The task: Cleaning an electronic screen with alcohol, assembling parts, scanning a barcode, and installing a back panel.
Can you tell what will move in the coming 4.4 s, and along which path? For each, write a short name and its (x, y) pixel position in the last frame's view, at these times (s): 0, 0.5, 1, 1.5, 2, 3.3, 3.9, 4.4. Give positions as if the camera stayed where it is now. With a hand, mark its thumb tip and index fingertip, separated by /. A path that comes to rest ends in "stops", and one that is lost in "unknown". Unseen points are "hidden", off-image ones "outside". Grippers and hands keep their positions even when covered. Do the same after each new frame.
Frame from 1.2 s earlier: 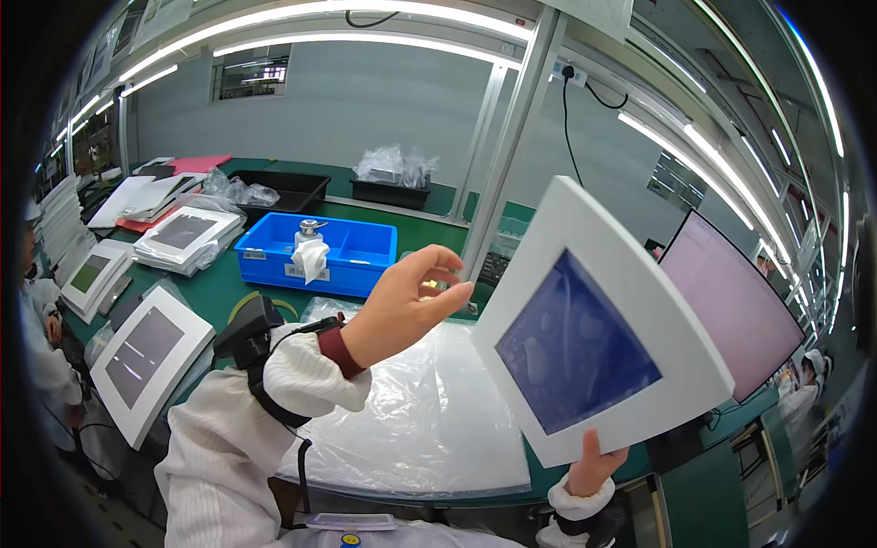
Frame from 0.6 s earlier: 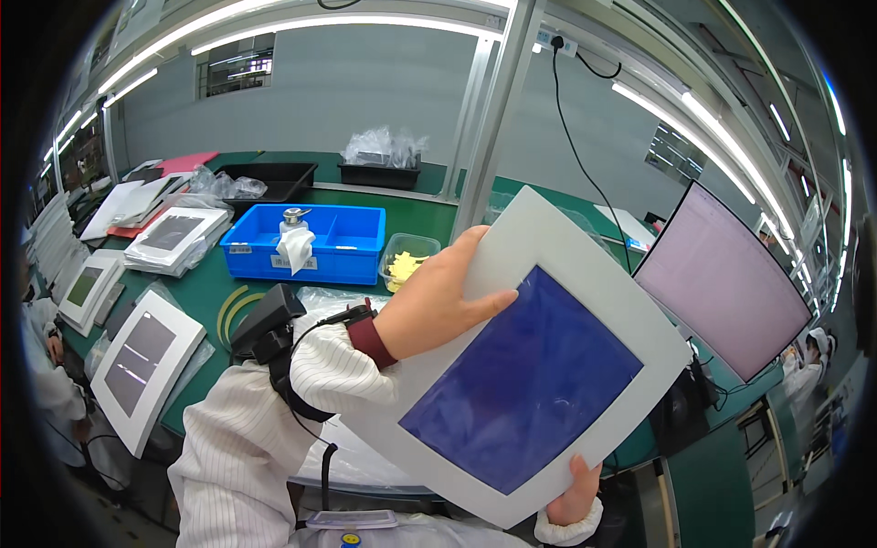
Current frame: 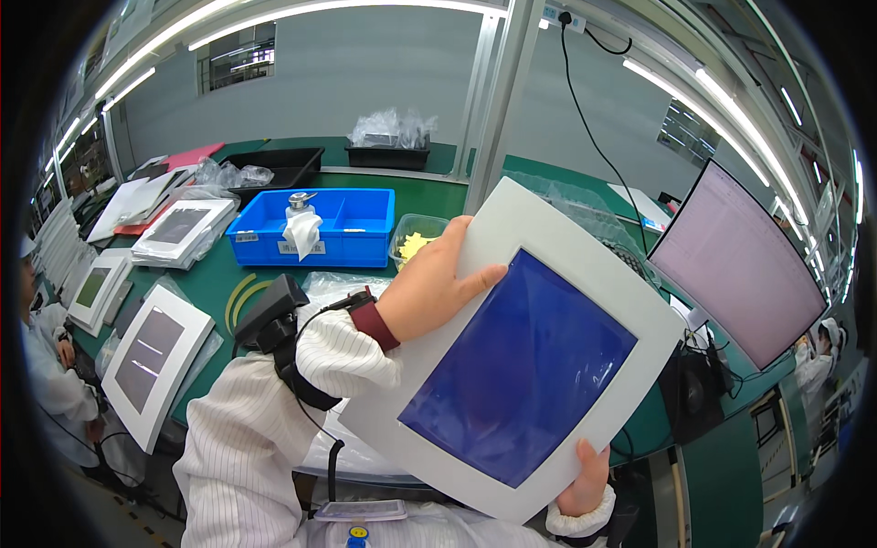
white-framed display with black back: (518, 359) (595, 266) (410, 336) (413, 376) (411, 375) (415, 376) (418, 431) (515, 403)
clear plastic bag: (349, 438) (349, 438) (349, 438) (349, 438) (349, 438) (377, 403) (447, 460) (587, 483)
left hand: (502, 270)/(470, 225) (372, 257)/(401, 230) (300, 303)/(339, 288) (324, 360)/(325, 344) (308, 385)/(299, 384) (344, 410)/(323, 422) (320, 482)/(311, 492) (327, 481)/(344, 471)
right hand: (585, 440)/(587, 411) (599, 398)/(630, 373) (489, 402)/(484, 389) (438, 453)/(419, 441) (551, 437)/(551, 412) (495, 513)/(490, 509) (427, 485)/(406, 477) (546, 469)/(530, 458)

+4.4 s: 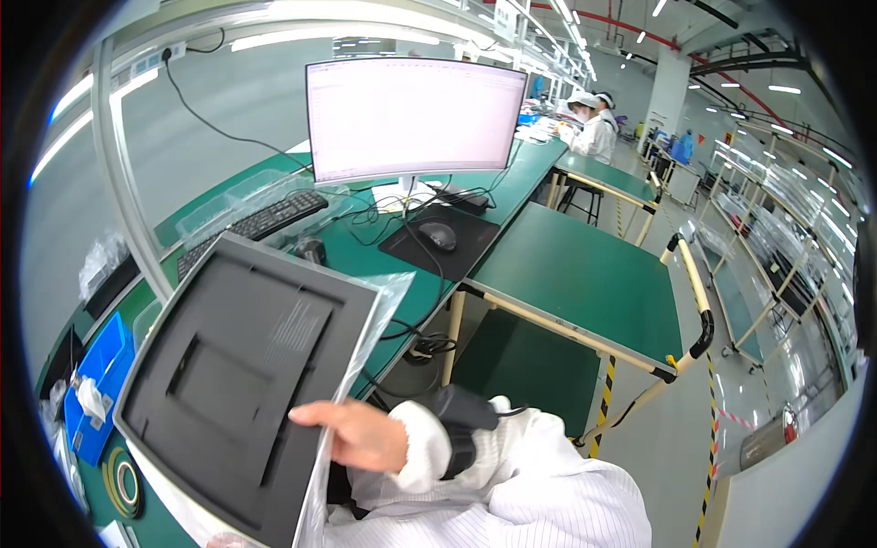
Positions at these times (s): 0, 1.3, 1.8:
white-framed display with black back: (247, 384) (609, 248) (600, 285)
clear plastic bag: (274, 397) (588, 264) (577, 287)
left hand: outside/(236, 537) (280, 496)/(277, 457) (269, 480)/(263, 444)
right hand: (299, 410)/(288, 413) (605, 267)/(603, 267) (594, 295)/(592, 295)

